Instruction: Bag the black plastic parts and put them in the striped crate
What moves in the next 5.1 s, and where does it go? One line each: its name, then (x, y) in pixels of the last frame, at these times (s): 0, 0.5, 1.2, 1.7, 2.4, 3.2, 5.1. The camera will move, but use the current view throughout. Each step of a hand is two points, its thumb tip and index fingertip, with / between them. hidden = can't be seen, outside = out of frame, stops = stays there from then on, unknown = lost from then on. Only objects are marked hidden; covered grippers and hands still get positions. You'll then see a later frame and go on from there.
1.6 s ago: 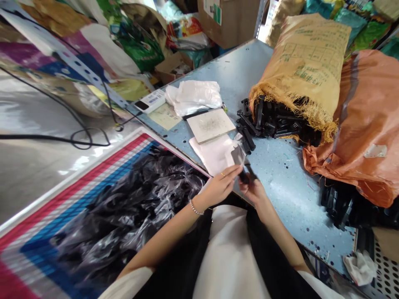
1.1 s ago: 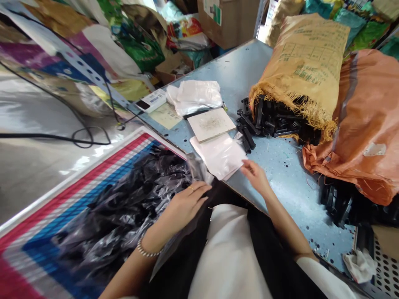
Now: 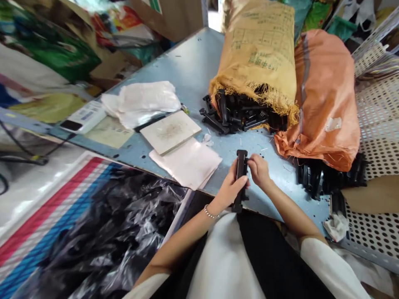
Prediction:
black plastic parts: (241, 179) (243, 170) (264, 174) stops
black plastic parts: hidden hidden hidden (242, 150) (239, 161) (239, 163) (250, 177)
left hand: (244, 173)/(243, 162) (245, 166)/(247, 163) (244, 153)/(245, 150) (238, 145)/(241, 142) (239, 151)/(238, 146) (240, 157)/(241, 152) (249, 151)/(233, 130)
right hand: (246, 159)/(248, 166) (243, 160)/(242, 164) (228, 127)/(227, 117) (257, 157)/(250, 152) (238, 182)/(242, 182) (243, 159)/(249, 162) (245, 144)/(243, 129)

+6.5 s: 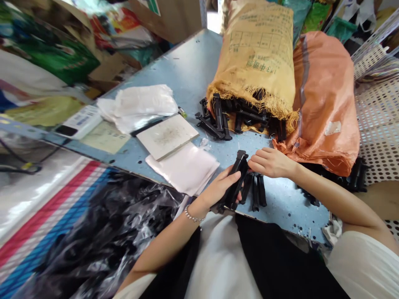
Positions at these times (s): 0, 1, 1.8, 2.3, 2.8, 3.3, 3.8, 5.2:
black plastic parts: (236, 180) hidden (244, 191) stops
black plastic parts: hidden hidden (235, 134) (232, 171) (226, 170) (235, 183) stops
black plastic parts: hidden hidden hidden hidden hidden hidden (241, 141) (227, 177)
right hand: (249, 171)/(252, 168) (231, 187)/(237, 184) (238, 142)/(239, 142) (237, 157)/(240, 161) (231, 184)/(236, 186) (261, 125)/(261, 120) (251, 152)/(251, 149) (236, 185)/(238, 185)

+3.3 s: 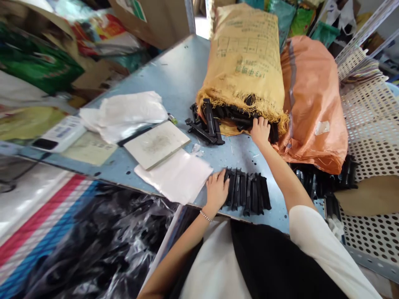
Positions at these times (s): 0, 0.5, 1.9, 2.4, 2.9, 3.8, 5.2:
black plastic parts: hidden (233, 145) (220, 183) (221, 194) (209, 210) (218, 195) (200, 190)
left hand: (227, 179)/(225, 170) (231, 162)/(226, 153) (223, 170)/(226, 174) unknown
right hand: (253, 128)/(253, 123) (244, 156)/(244, 152) (228, 190)/(231, 190) (230, 213)/(232, 223) (220, 233)/(222, 237) (255, 189)/(255, 176) (212, 199)/(211, 205)

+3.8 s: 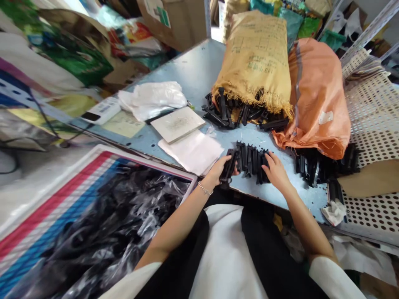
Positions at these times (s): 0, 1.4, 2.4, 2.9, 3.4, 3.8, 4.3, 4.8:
black plastic parts: (241, 157) (241, 157) (241, 157) (239, 154) (230, 154) (207, 156) (214, 152) (165, 156)
black plastic parts: (229, 167) (215, 159) (184, 160) hidden hidden hidden hidden hidden
clear plastic bag: hidden (199, 156) (183, 158) hidden hidden hidden hidden hidden
clear plastic bag: hidden hidden hidden (199, 149) (203, 152) (202, 153) (204, 146) (165, 157)
left hand: (233, 157)/(238, 164) (193, 151)/(198, 152) (191, 189)/(199, 176) (206, 160)/(207, 157) (198, 148)/(200, 148) (199, 150)/(197, 147) (198, 155)/(208, 144) (180, 177)/(185, 168)
right hand: (261, 166)/(262, 155) (225, 166)/(223, 173) (211, 173)/(210, 171) (243, 162)/(246, 159) (231, 167)/(232, 168) (218, 168)/(218, 169) (218, 162)/(213, 163) (225, 168)/(222, 164)

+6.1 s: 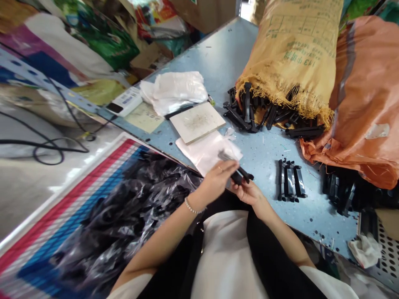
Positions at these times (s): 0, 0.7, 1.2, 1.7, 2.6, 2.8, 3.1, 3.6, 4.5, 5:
black plastic parts: (298, 180) (298, 180) (298, 180) (298, 180) (298, 180) (298, 180) (298, 180) (296, 182) (249, 165) (231, 166)
black plastic parts: (284, 180) (284, 180) (284, 180) (285, 180) (238, 169) (236, 165) (234, 169) (183, 186) hidden hidden
black plastic parts: (236, 169) (271, 178) (270, 172) (132, 195) hidden hidden hidden hidden hidden hidden
clear plastic bag: (228, 156) (253, 158) (258, 162) (121, 194) hidden hidden hidden hidden hidden hidden
clear plastic bag: hidden hidden hidden hidden (223, 156) (229, 154) (234, 166) (184, 184) hidden hidden
left hand: (226, 171)/(238, 163) (233, 173)/(238, 170) (252, 196)/(265, 186) (162, 185)/(160, 183) (215, 154)/(221, 150) (225, 171)/(236, 159) (239, 204)/(249, 191) (191, 189)/(192, 191) (219, 156)/(220, 154) (213, 156)/(219, 146)
right hand: (239, 180)/(236, 179) (264, 188)/(258, 184) (255, 184)/(255, 180) (288, 190)/(291, 184) (241, 179)/(240, 178) (240, 176)/(237, 176) (240, 189)/(237, 186) (301, 193)/(303, 191) (247, 180)/(246, 178) (238, 179)/(233, 178)

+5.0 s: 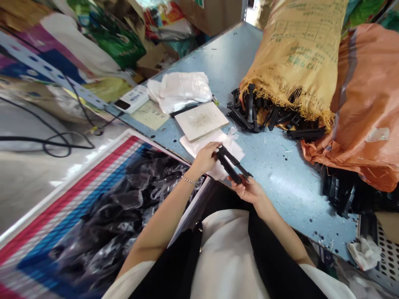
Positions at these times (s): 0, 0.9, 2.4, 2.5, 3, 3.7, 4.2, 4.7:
black plastic parts: (233, 164) (180, 199) hidden hidden hidden hidden hidden hidden
black plastic parts: hidden hidden (252, 109) (258, 128) (281, 166) (272, 184) (280, 192) (280, 192)
black plastic parts: hidden hidden hidden hidden (276, 137) (276, 137) (271, 136) (275, 171)
clear plastic bag: (224, 158) (177, 190) hidden hidden hidden hidden hidden hidden
flat off-white board: (201, 120) (201, 120) (212, 126) (213, 125) (215, 129) stops
left hand: (215, 155)/(222, 145) (191, 208)/(198, 199) (205, 139)/(191, 130) (229, 144)/(224, 134) (286, 168)/(279, 159) (273, 174)/(269, 174) (269, 172)/(265, 160) (280, 175)/(271, 155)
right hand: (240, 177)/(235, 177) (242, 176)/(239, 167) (252, 125)/(252, 120) (265, 132)/(264, 130) (297, 163)/(284, 166) (260, 207)/(263, 204) (278, 146)/(277, 144) (285, 154)/(281, 159)

